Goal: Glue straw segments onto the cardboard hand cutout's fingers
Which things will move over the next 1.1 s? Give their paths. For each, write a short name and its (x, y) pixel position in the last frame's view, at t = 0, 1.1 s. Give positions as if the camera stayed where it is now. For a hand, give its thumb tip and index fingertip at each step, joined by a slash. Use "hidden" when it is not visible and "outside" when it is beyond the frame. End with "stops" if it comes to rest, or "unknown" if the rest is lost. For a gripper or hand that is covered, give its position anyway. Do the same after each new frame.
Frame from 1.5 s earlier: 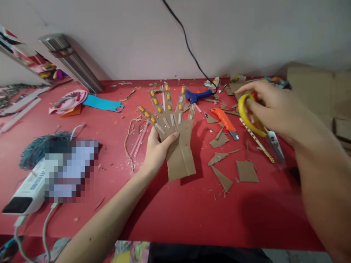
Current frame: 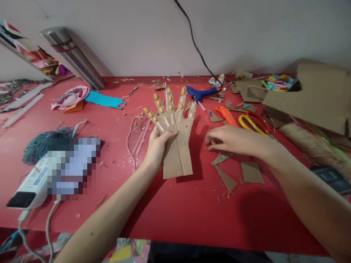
right hand: (209, 147)/(210, 148) (201, 138)/(197, 139)

